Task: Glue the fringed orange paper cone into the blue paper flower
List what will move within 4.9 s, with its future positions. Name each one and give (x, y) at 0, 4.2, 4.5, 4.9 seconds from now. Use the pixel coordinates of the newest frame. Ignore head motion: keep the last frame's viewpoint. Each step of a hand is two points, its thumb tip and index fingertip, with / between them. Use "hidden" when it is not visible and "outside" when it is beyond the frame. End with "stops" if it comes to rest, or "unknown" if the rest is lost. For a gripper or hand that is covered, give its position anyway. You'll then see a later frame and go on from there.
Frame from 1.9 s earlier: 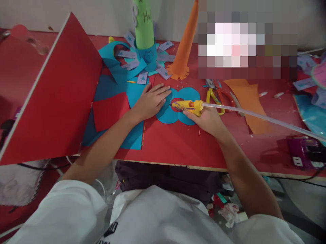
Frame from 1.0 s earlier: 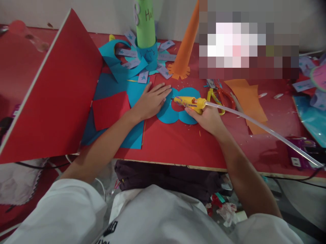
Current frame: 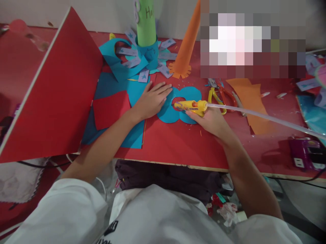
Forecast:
yellow hot glue gun with long glue stick: (194, 106) hidden (206, 111) (206, 104)

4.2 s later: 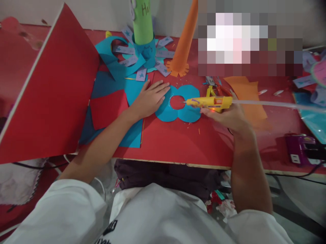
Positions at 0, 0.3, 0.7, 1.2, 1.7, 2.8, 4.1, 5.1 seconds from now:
yellow hot glue gun with long glue stick: hidden (204, 109) (204, 103) (191, 103) (188, 103) (182, 104) (186, 101) (184, 103)
left hand: (163, 97)/(173, 88) (163, 97)/(173, 88) (165, 97)/(173, 88) (171, 97)/(176, 93) (177, 112)/(188, 109) (191, 120)/(193, 126) (193, 124)/(192, 128) (191, 126)/(188, 130)

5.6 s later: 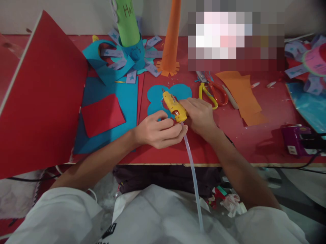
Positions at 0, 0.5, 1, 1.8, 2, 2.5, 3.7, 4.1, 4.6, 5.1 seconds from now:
yellow hot glue gun with long glue stick: (175, 106) (175, 106) (176, 107) (177, 115) (181, 122) stops
left hand: (181, 125)/(181, 132) (183, 130)/(182, 133) (182, 129)/(181, 133) (189, 137)/(186, 141) (194, 145)/(189, 145) (195, 145)/(190, 145) (195, 143)/(189, 143) (195, 142)/(188, 142) (191, 140)/(190, 142) (193, 142)/(188, 143)
right hand: (180, 110)/(177, 108) (179, 109)/(178, 108) (182, 110)/(180, 108) (183, 114)/(181, 115) (186, 119)/(185, 121) (188, 119)/(184, 123) (189, 117)/(189, 124) (189, 117)/(188, 125) (187, 119)/(184, 119) (187, 120)/(187, 123)

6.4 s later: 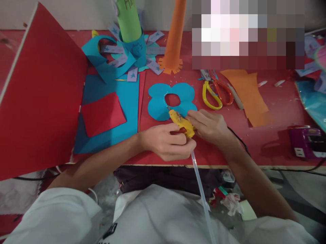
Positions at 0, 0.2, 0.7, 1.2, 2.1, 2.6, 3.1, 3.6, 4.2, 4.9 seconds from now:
yellow hot glue gun with long glue stick: (182, 123) (182, 123) (182, 121) (184, 120) (192, 117) (190, 115) (193, 115) (197, 115) (200, 113) (202, 99)
left hand: (191, 148)/(189, 146) (193, 143)/(188, 145) (192, 138)/(197, 139) (162, 95)/(172, 91) (159, 102)/(167, 88) stops
right hand: (189, 120)/(186, 120) (191, 119)/(184, 120) (190, 116)/(186, 118) (186, 119)/(183, 118) (185, 125)/(186, 116) (182, 120)/(189, 119) (187, 119)/(197, 120) (189, 119)/(201, 121) (194, 118)/(198, 119) (195, 104)/(195, 111)

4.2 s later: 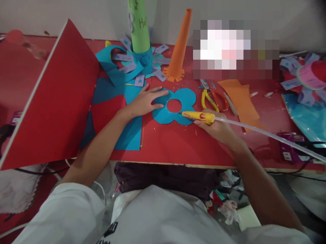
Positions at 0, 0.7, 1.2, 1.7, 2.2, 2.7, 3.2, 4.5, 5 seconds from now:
yellow hot glue gun with long glue stick: (200, 117) (202, 105) (191, 94) (192, 95) (193, 95) (197, 95) (201, 92) (196, 97) (196, 97)
right hand: (194, 121)/(198, 123) (196, 109)/(195, 115) (182, 99)/(186, 103) unknown

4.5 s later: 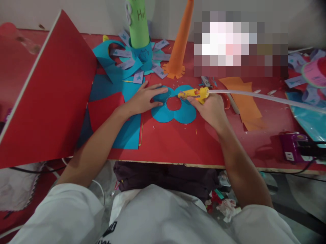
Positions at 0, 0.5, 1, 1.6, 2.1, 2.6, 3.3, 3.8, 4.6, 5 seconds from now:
yellow hot glue gun with long glue stick: (196, 94) (196, 94) (197, 95) (198, 96) (204, 91) (195, 97) (195, 98) (198, 97) (205, 93) (199, 95)
left hand: (162, 105)/(170, 92) (163, 104)/(170, 92) (163, 104)/(170, 92) (163, 104)/(169, 91) (161, 105)/(167, 90) (159, 97)/(167, 90) stops

